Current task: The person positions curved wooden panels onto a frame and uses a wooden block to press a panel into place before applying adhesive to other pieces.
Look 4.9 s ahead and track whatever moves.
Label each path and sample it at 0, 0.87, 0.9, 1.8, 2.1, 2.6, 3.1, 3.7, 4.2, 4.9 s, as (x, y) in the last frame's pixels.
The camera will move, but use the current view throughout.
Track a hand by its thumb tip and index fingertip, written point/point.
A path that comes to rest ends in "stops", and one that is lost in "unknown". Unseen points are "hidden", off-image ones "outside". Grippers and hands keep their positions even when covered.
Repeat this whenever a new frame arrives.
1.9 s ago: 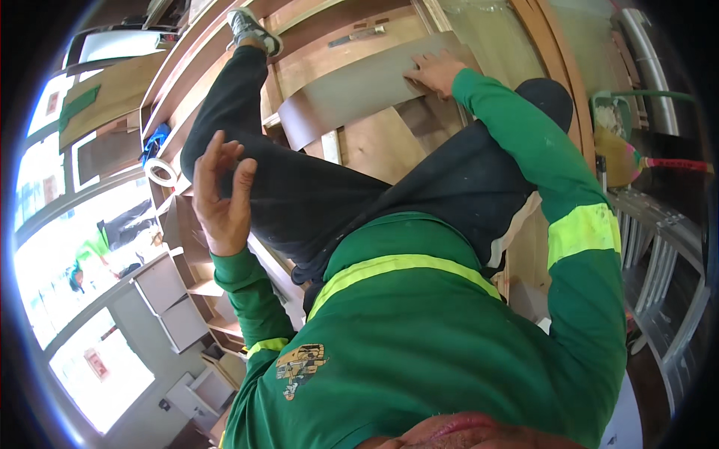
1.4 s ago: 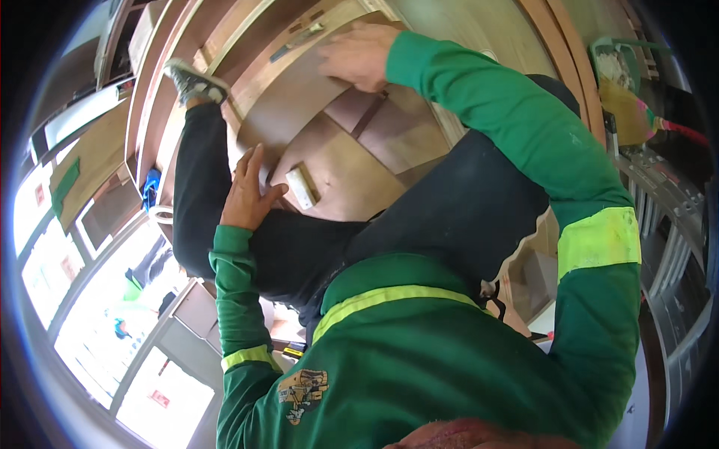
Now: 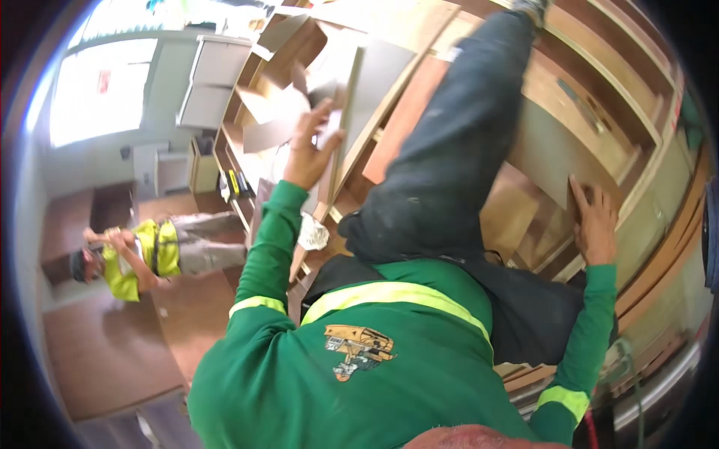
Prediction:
brown curved laminate sheet: (548, 152) (543, 175) stops
left hand: (341, 134)/(330, 105) (426, 228)/(429, 206) (433, 229)/(438, 206) (466, 230)/(477, 218) (448, 232)/(461, 220) (372, 162)/(383, 153) (516, 120)/(549, 91) (525, 171)/(548, 143) (534, 182)/(559, 155) (541, 195)/(567, 169)
right hand: (586, 226)/(577, 176) (586, 229)/(596, 203) (587, 230)/(597, 204) (594, 248)/(611, 222) (596, 242)/(612, 215) (546, 244)/(550, 236) (509, 214)/(515, 214) (513, 203)/(519, 201) (523, 213)/(528, 208) (569, 268)/(569, 261)

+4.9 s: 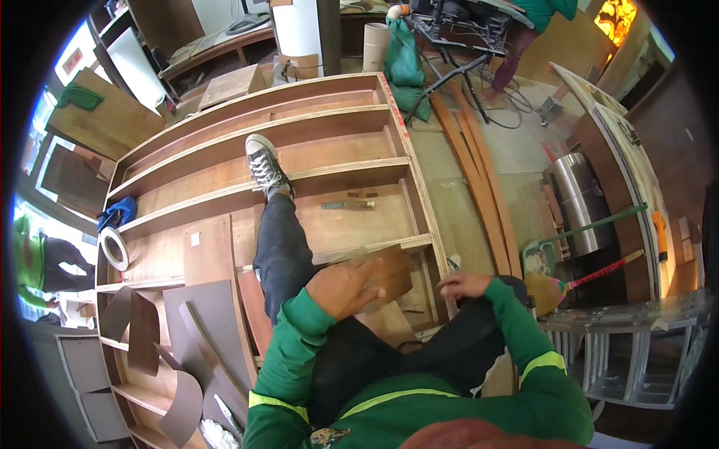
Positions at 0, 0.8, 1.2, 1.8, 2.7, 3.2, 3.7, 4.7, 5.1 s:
left hand: (382, 292)/(378, 262) (316, 156)/(308, 143) (309, 214)/(308, 199) (304, 222)/(299, 205) (313, 218)/(308, 201) (284, 215)/(256, 187) (279, 209)/(256, 188) (352, 164)/(347, 160) (359, 165)/(350, 166)
right hand: (445, 289)/(441, 286) (455, 272)/(455, 265) (449, 266)/(450, 258) (445, 267)/(448, 259) (441, 257)/(444, 263) (449, 267)/(446, 274) (460, 278)/(449, 283) (435, 268)/(435, 272) (434, 269)/(436, 272)

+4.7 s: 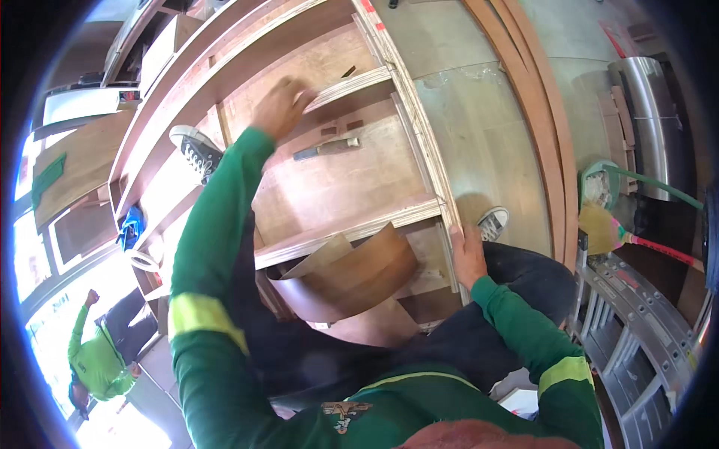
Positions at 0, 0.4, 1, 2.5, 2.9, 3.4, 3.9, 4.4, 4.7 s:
brown curved laminate sheet: (351, 286) (351, 286) (351, 286) (388, 225) (392, 269) (367, 296) (395, 232) (376, 179) (360, 195)
wooden block hand plane: hidden hidden (285, 53) (487, 256) (492, 232) (460, 235) (507, 194) (454, 152) (443, 137)
left hand: (309, 97)/(304, 89) (342, 70)/(333, 72) (271, 38)/(283, 34) (394, 160)/(379, 156) (407, 196)/(386, 186) (322, 286)/(306, 259) (342, 201)/(325, 174) (309, 167)/(295, 146) (419, 154)/(409, 124)
right hand: (454, 228)/(459, 224) (452, 233)/(459, 226) (452, 216)/(460, 209) (485, 266)/(478, 249) (473, 252)/(484, 218) (445, 263)/(445, 225) (492, 209)/(496, 192) (442, 177)/(461, 158) (436, 165)/(453, 144)

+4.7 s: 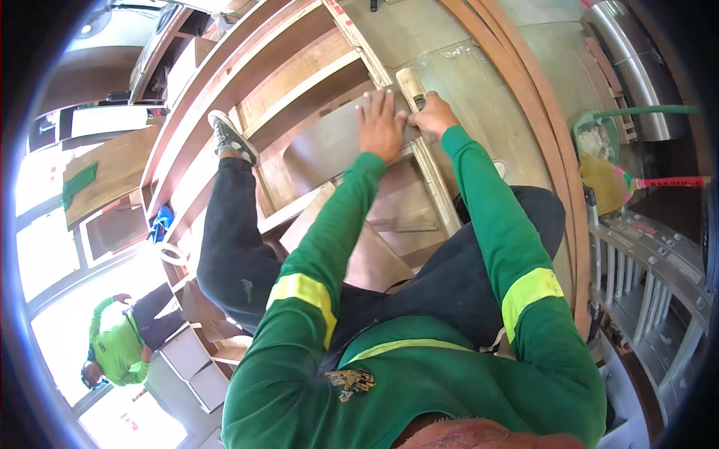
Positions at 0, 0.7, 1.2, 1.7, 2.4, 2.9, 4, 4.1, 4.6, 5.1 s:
wooden block hand plane: (416, 99) (413, 104) (424, 103) (423, 104) (443, 120) (448, 142) (421, 104) (411, 95) stops
left hand: (394, 113)/(381, 90) (383, 102)/(373, 92) (393, 98)/(370, 86) (393, 98)/(370, 87) (395, 99)/(372, 89) stops
right hand: (412, 122)/(428, 105) (413, 128)/(427, 113) (416, 126)/(424, 115) (416, 128)/(420, 120) (436, 125)/(438, 119) (441, 158)/(440, 133) (425, 108)/(426, 113) (417, 99)/(417, 103) (409, 89)/(408, 90) (413, 93)/(413, 92)

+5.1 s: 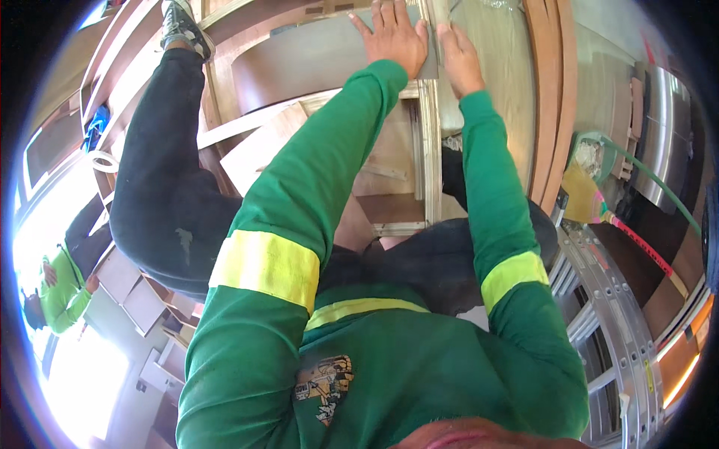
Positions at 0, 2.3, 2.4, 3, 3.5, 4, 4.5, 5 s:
wooden block hand plane: (443, 22) (448, 63) (447, 51) (439, 12) (442, 15) stops
right hand: (444, 27)/(440, 25) (447, 72)/(443, 63) (447, 71)/(443, 64) (442, 22)/(438, 17) (443, 26)/(439, 21) (441, 35)/(439, 29) stops

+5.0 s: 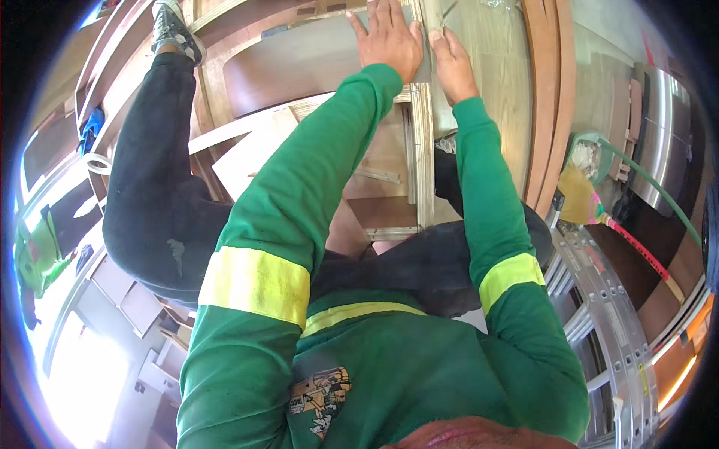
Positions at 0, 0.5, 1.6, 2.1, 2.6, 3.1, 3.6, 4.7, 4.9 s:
wooden block hand plane: (435, 20) (440, 51) (440, 40) (442, 42) (442, 41) (444, 59) (442, 48) (438, 15) (438, 16)
right hand: (436, 36)/(435, 30) (437, 56)/(436, 46) (439, 57)/(437, 48) (442, 53)/(438, 43) (442, 58)/(439, 47) (444, 69)/(440, 58) (441, 70)/(438, 58) (438, 23)/(435, 18) (438, 26)/(434, 19)

